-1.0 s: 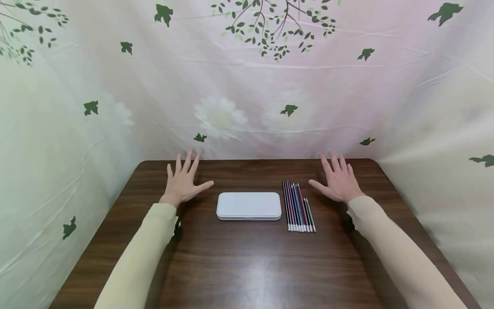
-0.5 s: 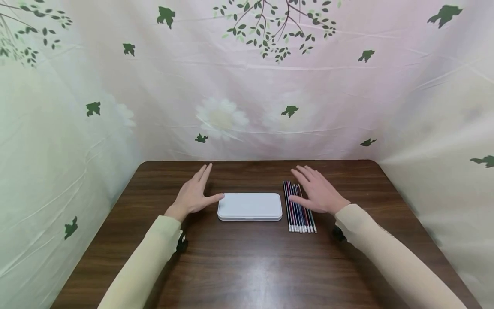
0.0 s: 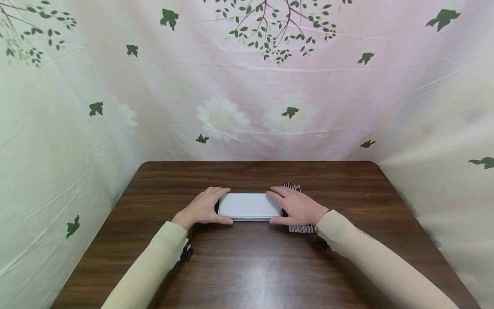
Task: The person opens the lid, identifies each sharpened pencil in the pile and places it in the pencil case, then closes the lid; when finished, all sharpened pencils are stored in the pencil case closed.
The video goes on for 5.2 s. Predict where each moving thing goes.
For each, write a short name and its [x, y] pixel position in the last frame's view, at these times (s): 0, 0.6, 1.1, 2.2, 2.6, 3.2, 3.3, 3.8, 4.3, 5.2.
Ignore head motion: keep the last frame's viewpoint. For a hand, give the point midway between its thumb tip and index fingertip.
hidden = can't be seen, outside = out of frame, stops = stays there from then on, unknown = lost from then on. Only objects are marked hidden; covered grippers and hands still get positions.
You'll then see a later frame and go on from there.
right hand: [272, 208] [270, 211] [271, 213] [273, 205] [277, 187] [282, 176] [281, 177] [281, 186] [281, 191] [305, 199]

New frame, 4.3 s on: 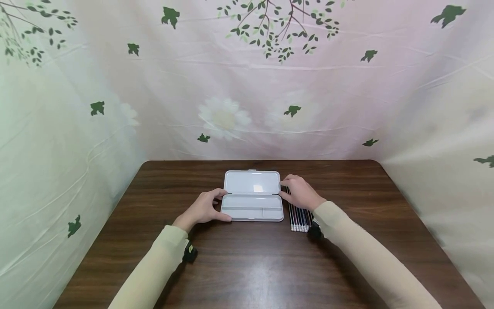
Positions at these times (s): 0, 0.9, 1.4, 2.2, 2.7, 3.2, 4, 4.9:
short pale pencil: hidden [315, 217] [315, 217] [324, 214] [326, 204] [300, 200] [251, 211] [247, 218]
right hand: [283, 190] [308, 198] [318, 210] [326, 213] [330, 206] [302, 202] [253, 213] [250, 212]

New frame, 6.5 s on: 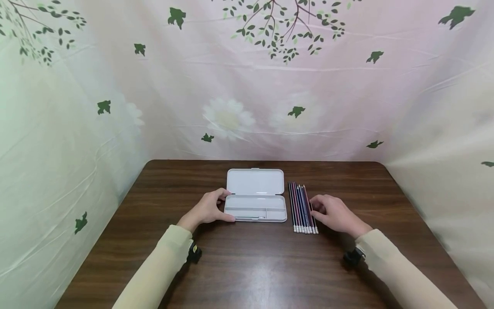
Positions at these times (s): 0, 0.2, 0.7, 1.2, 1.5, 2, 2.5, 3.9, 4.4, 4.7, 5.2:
short dark green pencil: [314, 217] [314, 217] [315, 217] [320, 219] [321, 217] [325, 213] [315, 204] [254, 208] [247, 214] stops
right hand: [316, 210] [316, 210] [320, 211] [322, 211] [323, 211] [326, 210] [316, 205] [255, 212] [247, 211] [252, 211] [268, 210]

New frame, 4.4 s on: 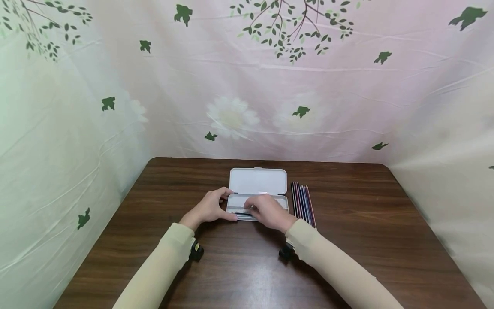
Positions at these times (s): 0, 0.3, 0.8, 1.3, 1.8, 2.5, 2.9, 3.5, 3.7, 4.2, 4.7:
long red pencil: [311, 209] [311, 209] [311, 209] [311, 209] [311, 209] [317, 210] [320, 211] [325, 206] [322, 204] [304, 200] [283, 198]
right hand: [250, 211] [255, 210] [272, 210] [295, 207] [316, 209] [321, 210] [324, 210] [328, 208] [325, 205] [309, 204] [288, 201]

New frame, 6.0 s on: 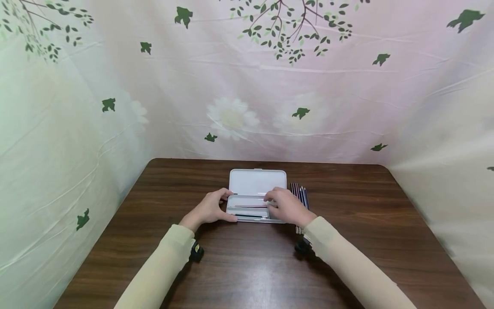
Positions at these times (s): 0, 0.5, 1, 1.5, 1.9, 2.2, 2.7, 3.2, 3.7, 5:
long dark blue pencil: [309, 212] [309, 212] [309, 212] [309, 212] [309, 212] [310, 212] [315, 212] [319, 212] [323, 211] [281, 201]
right hand: [270, 205] [287, 203] [303, 204] [314, 206] [314, 207] [314, 207] [317, 208] [320, 208] [324, 207] [283, 202]

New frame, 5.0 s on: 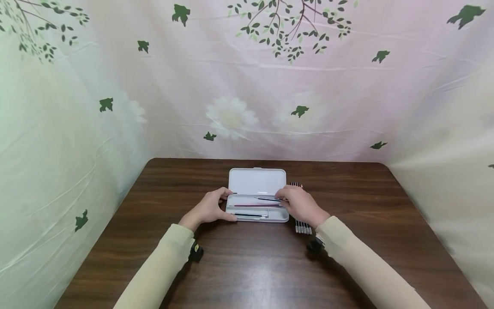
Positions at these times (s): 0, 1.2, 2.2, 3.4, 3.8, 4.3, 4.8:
long dark blue pencil: [281, 200] [254, 203] stops
right hand: [282, 201] [267, 199] [310, 205] [313, 208] [314, 208] stops

